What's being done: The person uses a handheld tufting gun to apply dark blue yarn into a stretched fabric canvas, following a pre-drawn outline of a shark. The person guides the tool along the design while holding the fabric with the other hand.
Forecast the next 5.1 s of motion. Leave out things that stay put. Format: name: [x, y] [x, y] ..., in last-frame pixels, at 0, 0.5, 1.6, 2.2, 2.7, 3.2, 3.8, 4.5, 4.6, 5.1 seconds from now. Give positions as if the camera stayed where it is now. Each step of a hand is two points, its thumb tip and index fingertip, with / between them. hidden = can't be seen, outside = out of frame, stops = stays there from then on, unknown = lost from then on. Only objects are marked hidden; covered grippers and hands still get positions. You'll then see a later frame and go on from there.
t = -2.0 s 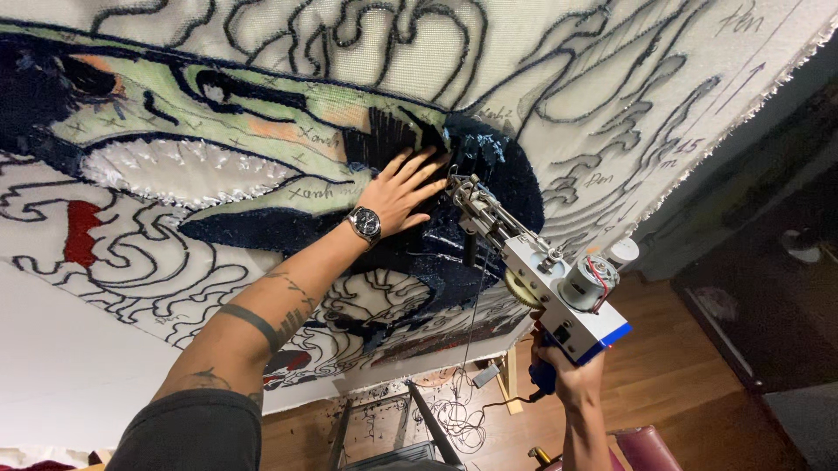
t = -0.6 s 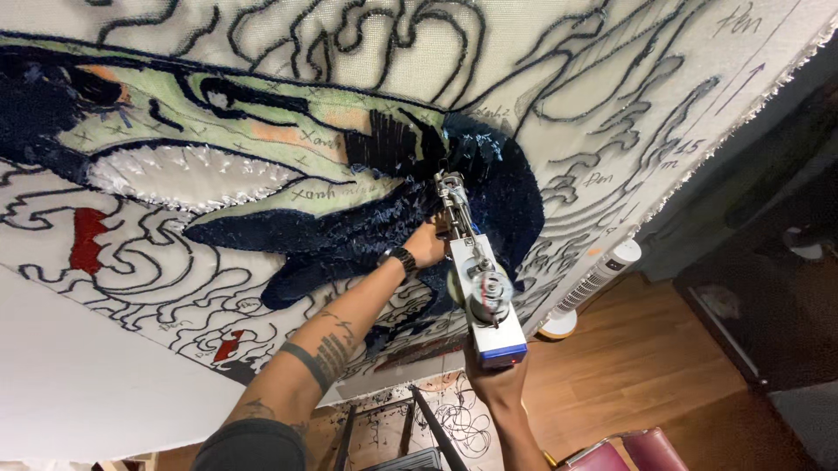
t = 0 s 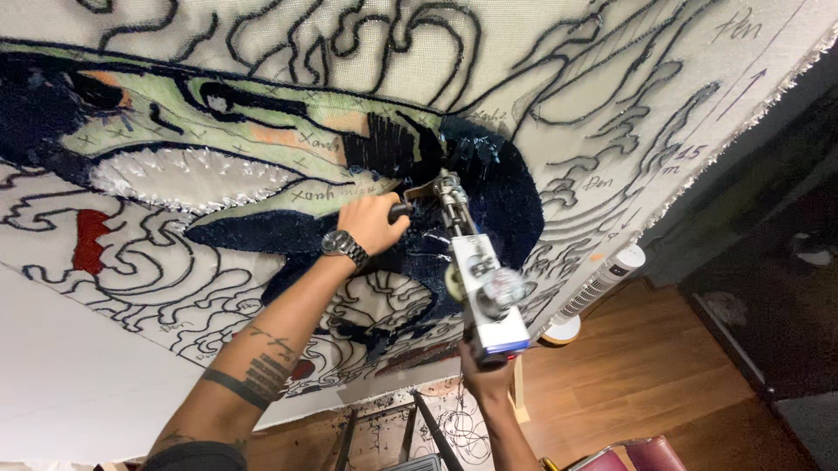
silver and blue tufting gun: [478, 272] [482, 282] [484, 276] [488, 271] [495, 263] [501, 260] [531, 270] [583, 305] [577, 303] [551, 286]
left hand: [404, 215]/[394, 219] [404, 214]/[384, 211] [405, 209]/[385, 211] [408, 206]/[391, 206] [411, 203]/[396, 204] [414, 198]/[399, 198] [476, 248]/[459, 221] [517, 262]/[513, 257] [510, 266]/[507, 259] [492, 260]/[489, 255]
right hand: [468, 343]/[476, 327] [450, 341]/[445, 333] [452, 337]/[450, 341] [461, 329]/[458, 329] [474, 326]/[473, 332] [523, 339]/[497, 322] [512, 338]/[515, 317] [569, 386]/[562, 350] [564, 383]/[558, 350] [546, 362]/[545, 327]

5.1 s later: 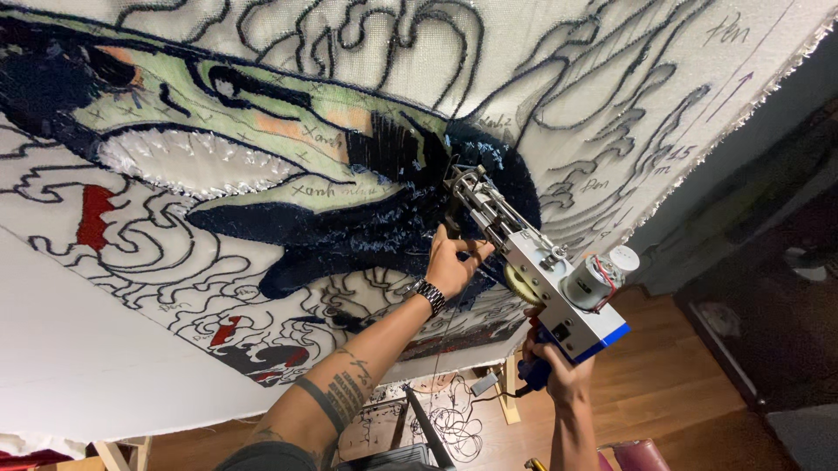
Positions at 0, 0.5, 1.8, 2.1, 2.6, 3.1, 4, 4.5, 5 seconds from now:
silver and blue tufting gun: [545, 275] [535, 261] [537, 282] [529, 275] [520, 274] [520, 278] [492, 256] [492, 261] [498, 260]
left hand: [489, 249]/[486, 245] [483, 236]/[479, 235] [483, 249]/[481, 241] [477, 244]/[477, 237] [474, 241]/[473, 236] [473, 243]/[474, 237] [444, 220]/[443, 216] [426, 213]/[419, 209] [424, 213]/[416, 209]
right hand: [537, 346]/[537, 314] [523, 325]/[527, 302] [529, 361]/[537, 339] [526, 351]/[536, 332] [516, 348]/[535, 326] [513, 360]/[522, 339] [489, 322]/[506, 305] [467, 320]/[464, 312] [467, 313]/[462, 306]

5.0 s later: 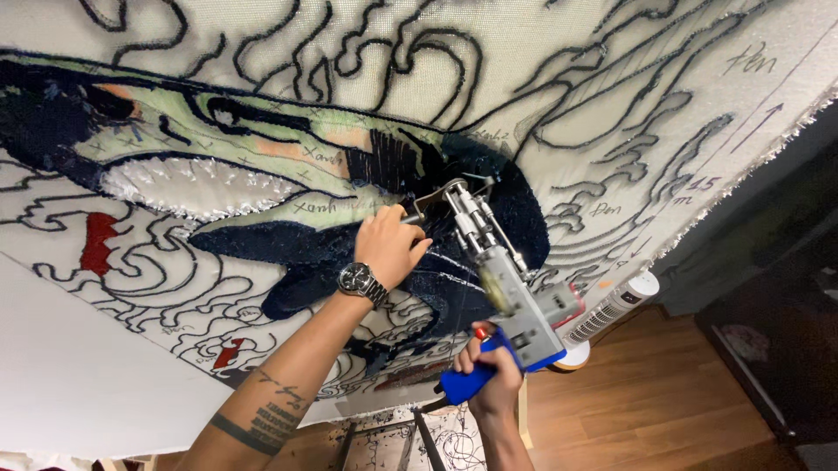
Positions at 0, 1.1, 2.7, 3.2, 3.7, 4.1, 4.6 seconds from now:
silver and blue tufting gun: [507, 290] [503, 290] hidden [515, 298] [503, 292] [513, 292] [472, 287]
left hand: [429, 241]/[421, 236] [428, 235]/[415, 235] [447, 185]/[433, 198] [445, 182]/[433, 197] [439, 182]/[431, 197] [425, 188]/[415, 207] [448, 248]/[448, 230]

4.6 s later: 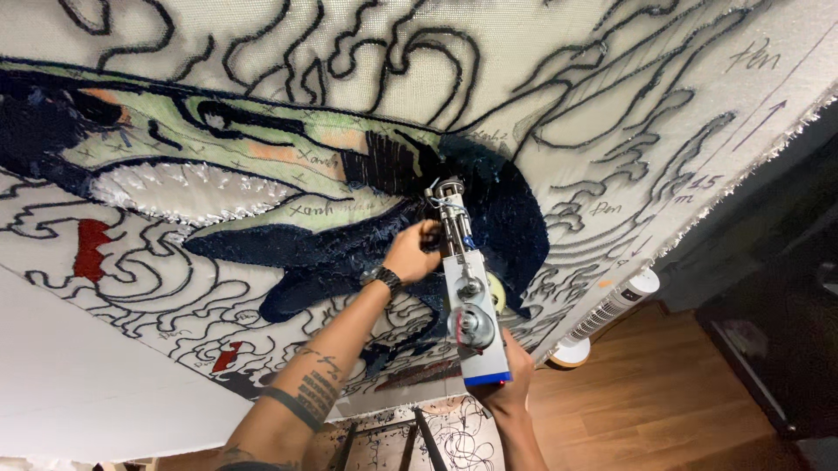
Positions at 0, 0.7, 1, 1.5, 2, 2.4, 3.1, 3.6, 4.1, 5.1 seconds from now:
silver and blue tufting gun: [469, 288] [481, 284] [502, 291] [509, 289] [505, 285] [493, 280] [494, 277] [493, 277] [492, 274] [492, 267]
left hand: [444, 248]/[445, 231] [398, 220]/[381, 224] [401, 225]/[383, 225] [405, 225]/[388, 227] [408, 222]/[389, 221] [407, 219]/[388, 220] [409, 216]/[391, 217] [408, 216]/[395, 216] [410, 213]/[394, 210] [408, 208]/[400, 207]
right hand: [469, 345]/[481, 332] [484, 343]/[495, 331] [475, 350]/[466, 329] [479, 348]/[471, 326] [507, 340]/[501, 336] [492, 349]/[506, 337] [488, 355]/[499, 335] [477, 357]/[493, 341] [480, 344]/[491, 336] [487, 341]/[503, 348]

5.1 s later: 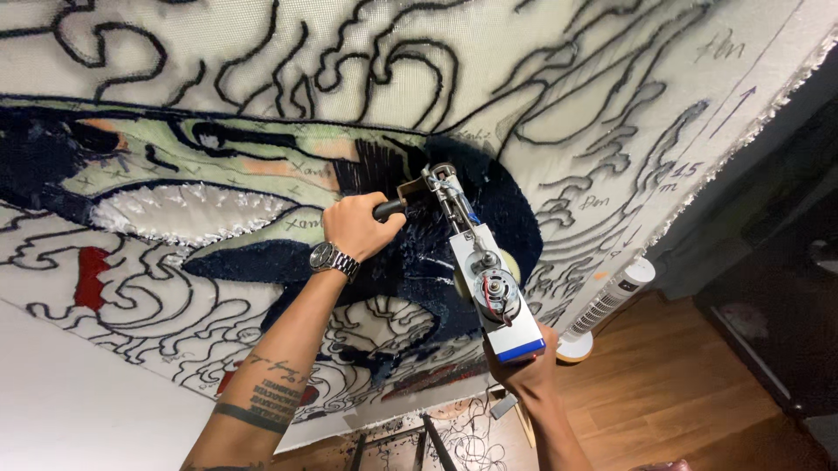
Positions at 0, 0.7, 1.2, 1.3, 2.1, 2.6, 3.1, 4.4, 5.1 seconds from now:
silver and blue tufting gun: [482, 267] [481, 261] [485, 260] [486, 261] [487, 258] [485, 255] [495, 252] [507, 252] [514, 249]
right hand: [482, 340]/[498, 346] [507, 334]/[515, 327] [509, 330]/[524, 327] [511, 329]/[524, 324] [512, 318]/[518, 303] [520, 317]/[532, 319] [495, 330]/[504, 324] [491, 330]/[497, 322] [498, 327]/[500, 313]

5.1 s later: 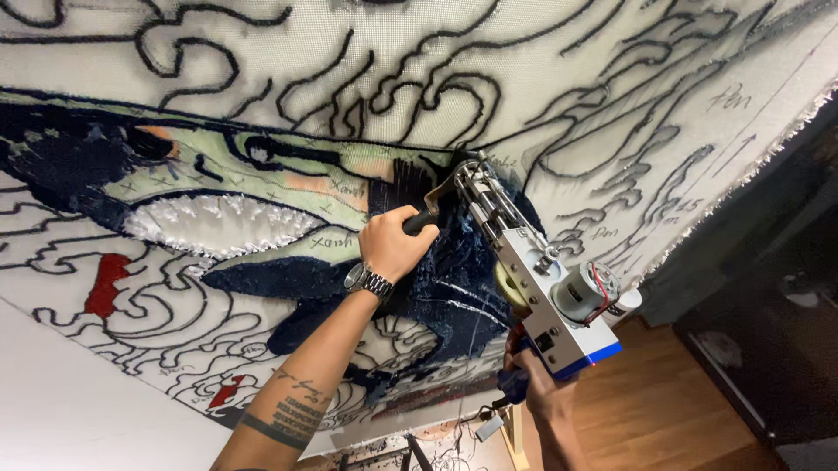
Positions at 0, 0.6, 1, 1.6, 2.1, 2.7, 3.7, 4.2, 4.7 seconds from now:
silver and blue tufting gun: [536, 273] [596, 320] [631, 348] [617, 349] [583, 334] [580, 333] [548, 295] [502, 308] [485, 310]
left hand: [430, 227]/[422, 234] [494, 275]/[470, 270] [469, 202]/[464, 185] [461, 264]/[478, 225] [444, 260]/[465, 223] [444, 261]/[459, 224] [466, 268]/[455, 285] [451, 261]/[410, 256] [410, 243]/[397, 240]
right hand: [516, 349]/[517, 335] [587, 396]/[583, 366] [617, 429]/[618, 395] [613, 432]/[613, 398] [575, 412]/[580, 411] [575, 407]/[575, 406] [544, 374]/[556, 356] [505, 370]/[517, 363] [520, 365]/[482, 346]

